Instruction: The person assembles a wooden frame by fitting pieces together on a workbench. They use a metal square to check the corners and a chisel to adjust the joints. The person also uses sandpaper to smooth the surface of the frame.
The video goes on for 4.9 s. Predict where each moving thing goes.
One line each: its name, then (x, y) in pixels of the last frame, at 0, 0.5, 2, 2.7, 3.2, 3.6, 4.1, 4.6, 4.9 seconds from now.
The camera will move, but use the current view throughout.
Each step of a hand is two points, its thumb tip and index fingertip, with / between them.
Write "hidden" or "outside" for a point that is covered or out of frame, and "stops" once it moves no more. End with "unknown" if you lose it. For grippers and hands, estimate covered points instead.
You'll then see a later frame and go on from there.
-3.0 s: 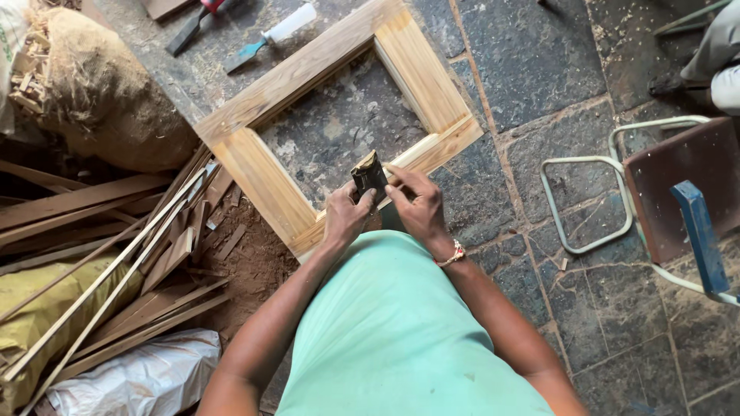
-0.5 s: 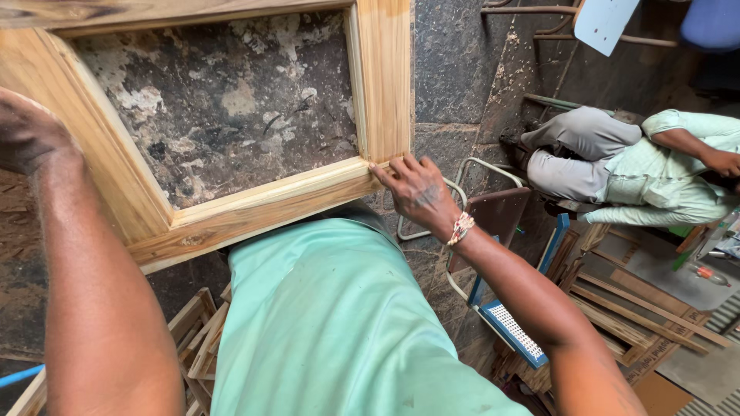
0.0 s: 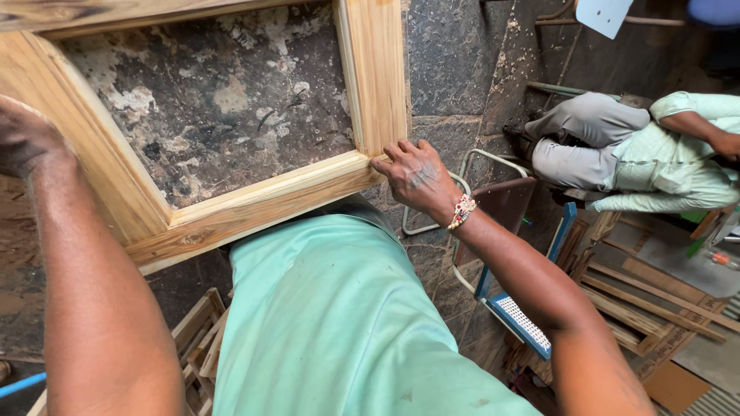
small dark metal putty scraper: hidden outside outside outside (119, 175) (302, 219) (270, 209) (294, 198) (228, 241)
right hand: (391, 173)/(372, 155) (352, 131)/(347, 97) (307, 225)/(327, 176) (280, 225)/(287, 187) (247, 248)/(256, 202) (305, 234)/(301, 213) (276, 230)/(260, 209) (290, 199)/(285, 185) (229, 248)/(223, 225)

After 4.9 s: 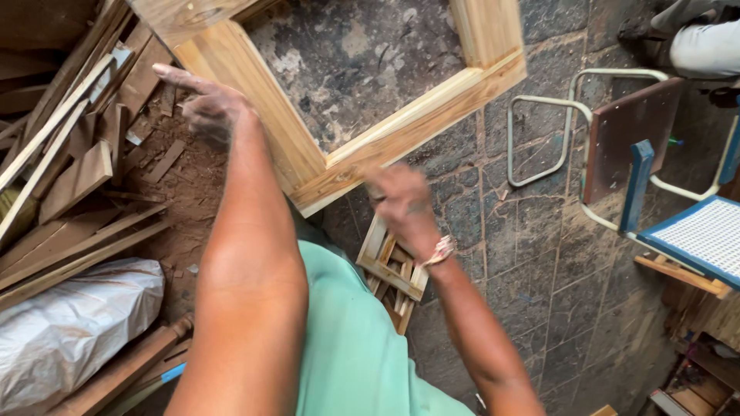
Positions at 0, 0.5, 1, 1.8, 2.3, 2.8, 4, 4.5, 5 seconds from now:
small dark metal putty scraper: (372, 179) (395, 165) (396, 147) (361, 183) (339, 205) (361, 201) (367, 188) (372, 169) (360, 137)
left hand: (153, 76)/(206, 98) (164, 79)/(218, 99) (161, 79)/(216, 96) (159, 79)/(214, 99) (161, 74)/(219, 95) (162, 75)/(215, 99) (161, 69)/(222, 98) stops
right hand: (374, 185)/(366, 166) (383, 169)/(377, 157) (415, 156)/(397, 137) (348, 222)/(339, 197) (346, 212)/(333, 190) (367, 204)/(342, 191) (370, 195)/(369, 173) (372, 171)/(375, 146) (359, 141)/(363, 114)

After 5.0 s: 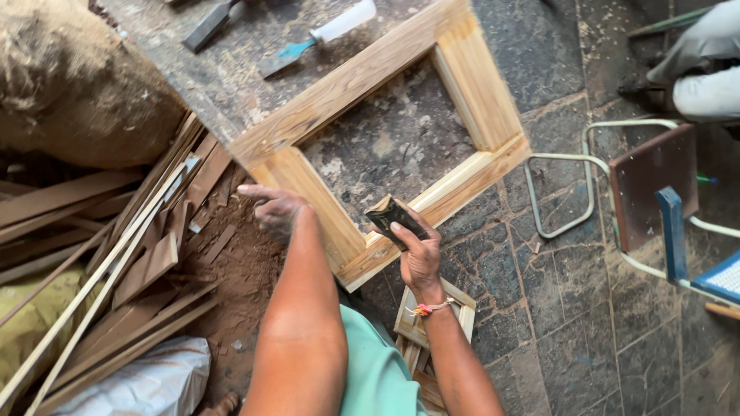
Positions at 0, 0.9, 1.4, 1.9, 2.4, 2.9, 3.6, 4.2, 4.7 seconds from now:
rectangular wooden frame: (384, 141) (384, 141) (384, 141) (384, 141) (384, 141) (377, 136) (448, 140) (446, 113) (442, 162)
small dark metal putty scraper: (394, 221) (412, 244) (416, 240) (426, 224) (496, 213) (512, 208) (506, 195) (495, 199) (505, 207)
left hand: (236, 186)/(281, 197) (226, 186)/(265, 203) (228, 187)/(271, 197) (233, 183)/(277, 196) (266, 167)/(254, 177) (430, 214)/(407, 179) (466, 154)/(433, 110) (460, 95)/(407, 84) (434, 70)/(375, 86)
right hand: (395, 224)/(395, 202) (412, 245)/(414, 225) (418, 242)/(420, 221) (427, 226)/(428, 201) (503, 219)/(507, 201) (516, 204)/(517, 191) (509, 192)/(507, 180) (498, 196)/(495, 184) (508, 203)/(506, 190)

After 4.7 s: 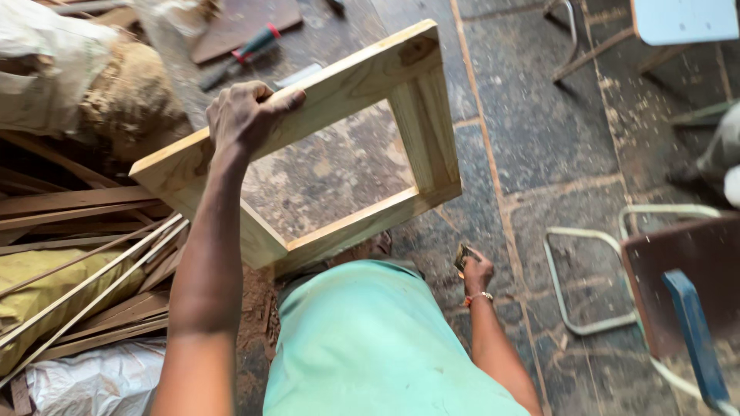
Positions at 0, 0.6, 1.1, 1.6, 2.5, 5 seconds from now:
rectangular wooden frame: (318, 168) (344, 183) (352, 175) stops
small dark metal putty scraper: (464, 258) (476, 324) (459, 264) (450, 249) (451, 253) hidden
left hand: (302, 97)/(276, 109) (335, 144)/(315, 117) (244, 245)/(232, 259) (251, 263)/(265, 274) (242, 265)/(257, 284) (190, 129)/(220, 146)
right hand: (466, 253)/(467, 242) (480, 320)/(484, 309) (455, 253)/(454, 253) (446, 235)/(449, 238) (444, 242)/(450, 248) outside

